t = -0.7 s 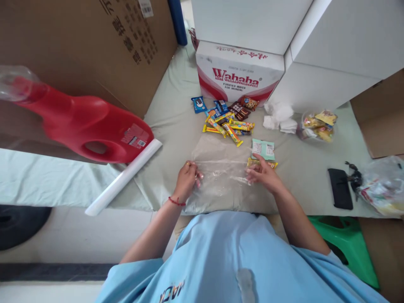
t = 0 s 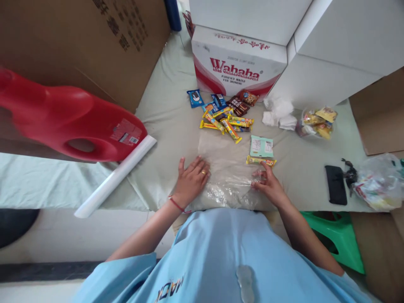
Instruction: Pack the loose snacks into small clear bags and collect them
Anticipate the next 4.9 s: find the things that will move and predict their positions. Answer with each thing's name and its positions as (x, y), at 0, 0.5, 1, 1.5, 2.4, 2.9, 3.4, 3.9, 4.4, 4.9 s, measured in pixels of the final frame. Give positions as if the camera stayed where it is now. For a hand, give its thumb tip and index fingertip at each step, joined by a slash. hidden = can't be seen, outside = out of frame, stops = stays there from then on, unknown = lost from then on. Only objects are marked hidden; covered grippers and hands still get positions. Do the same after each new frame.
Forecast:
clear plastic wrap sheet: (226, 173) (224, 176) (224, 177) (223, 179) (231, 174) (223, 178) (217, 177) (218, 180) (219, 176) (223, 173)
left hand: (207, 174)/(211, 165) (211, 189)/(209, 165) (205, 180)/(199, 181) (205, 190)/(198, 184) (234, 174)/(231, 161) (191, 184)/(191, 172) (189, 192)/(199, 183) (186, 195)/(194, 189) (188, 190)/(191, 186) (212, 150)/(215, 151)
right hand: (251, 184)/(259, 163) (245, 171)/(240, 163) (216, 175)/(210, 168) (210, 175)/(206, 164) unknown

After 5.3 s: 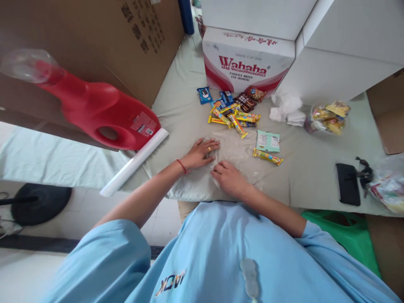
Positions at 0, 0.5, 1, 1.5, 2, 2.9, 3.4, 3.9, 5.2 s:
dark brown snack packet: (246, 102) (246, 102) (246, 102) (246, 102) (242, 100) (272, 120) (221, 164) (227, 160) (221, 163)
left hand: (213, 158)/(220, 148) (203, 155)/(218, 149) (208, 147)/(208, 140) (211, 163)/(212, 150) (211, 163)/(211, 150) (212, 163)/(212, 150) (210, 162)/(212, 150) (211, 162)/(212, 150) (195, 172)/(198, 176)
right hand: (215, 178)/(212, 176) (210, 199)/(205, 197) (199, 199)/(197, 198) (241, 136)/(236, 136) (241, 108)/(248, 97) (274, 125)/(272, 117) (226, 167)/(222, 158) (232, 166)/(225, 154) (244, 167)/(243, 169)

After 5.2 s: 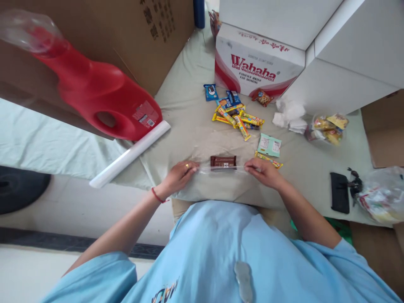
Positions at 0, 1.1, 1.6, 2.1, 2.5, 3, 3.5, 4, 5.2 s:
clear plastic wrap sheet: (223, 162) (219, 152) (215, 158) (219, 161) (228, 159) (229, 160) (221, 159) (220, 153) (311, 167)
dark brown snack packet: (223, 162) (224, 161) (219, 159) (219, 161) (226, 160) (224, 160) (221, 159) (220, 154) (312, 167)
left hand: (196, 169)/(198, 173) (218, 165)/(224, 159) (186, 155)/(193, 152) (202, 160)/(201, 160) (223, 170)/(229, 163) (222, 176)/(229, 162) (225, 176)/(229, 170) (196, 178)/(203, 178) (201, 167)/(198, 164)
right hand: (246, 168)/(244, 171) (222, 138)/(221, 138) (225, 169)/(213, 165) (230, 173)/(219, 169) (238, 173)/(229, 173) (244, 163)/(244, 159) (226, 154)/(224, 155) (216, 167)/(210, 156) (323, 164)/(325, 165)

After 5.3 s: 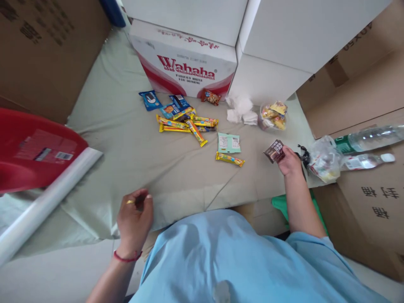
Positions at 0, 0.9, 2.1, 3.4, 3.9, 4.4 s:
clear plastic wrap sheet: (275, 151) hidden (257, 141) stops
dark brown snack packet: (275, 151) hidden (257, 140) stops
clear plastic wrap sheet: hidden hidden (205, 175) (225, 189) (220, 189) (203, 183)
left hand: (150, 195)/(147, 191) (159, 198)/(163, 195) (196, 184)/(193, 187) (198, 174)/(203, 171) (206, 177)/(203, 183) (192, 174)/(197, 179)

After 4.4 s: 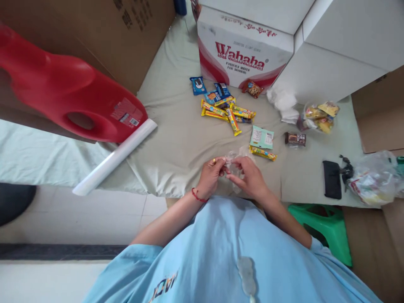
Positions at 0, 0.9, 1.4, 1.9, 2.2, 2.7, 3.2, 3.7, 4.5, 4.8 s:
clear plastic wrap sheet: (235, 168) (224, 151) (232, 153) (233, 153) (226, 159) (221, 163) (223, 165) (225, 166) (222, 169) (221, 169)
left hand: (227, 158)/(229, 163) (197, 150)/(194, 155) (215, 154)/(210, 157) (209, 153)/(210, 155) (223, 161)/(217, 163) (192, 150)/(188, 150) (205, 171)/(214, 168) (203, 166)/(195, 175) (194, 176)/(201, 169) (191, 179)/(201, 170)
right hand: (231, 172)/(235, 167) (253, 168)/(257, 169) (229, 165)/(229, 159) (225, 160)/(227, 162) (235, 154)/(236, 156) (254, 148)/(256, 153) (251, 148)/(253, 152) (252, 149)/(253, 152) (258, 148)/(259, 149) (204, 194)/(201, 188)

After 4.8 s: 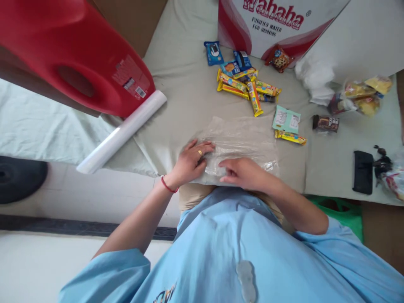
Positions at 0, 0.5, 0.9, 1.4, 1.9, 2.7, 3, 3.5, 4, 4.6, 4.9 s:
clear plastic wrap sheet: (240, 153) (238, 151) (226, 145) (228, 148) (238, 152) (237, 148) (246, 142) (239, 145) (236, 153) (240, 153) (241, 154)
yellow and dark snack bars: (268, 91) (268, 91) (268, 91) (268, 91) (268, 91) (268, 91) (268, 91) (268, 91) (268, 91) (276, 98) (260, 126)
left hand: (205, 162)/(216, 153) (208, 158)/(213, 154) (192, 146)/(198, 139) (194, 152)/(199, 139) (190, 153)/(198, 140) (209, 163)/(213, 147) (245, 155)/(249, 139) (226, 146)/(224, 131) (219, 147)/(220, 130) (225, 151)/(224, 133) (224, 150)/(223, 134)
right hand: (220, 179)/(217, 172) (218, 182)/(209, 180) (210, 193)/(201, 186) (233, 181)/(225, 162) (249, 165)/(240, 158) (222, 178)/(220, 158) (216, 176)/(207, 158) (234, 178)/(223, 165) (272, 129)/(265, 128) (284, 110)/(287, 102) (266, 138)/(261, 130)

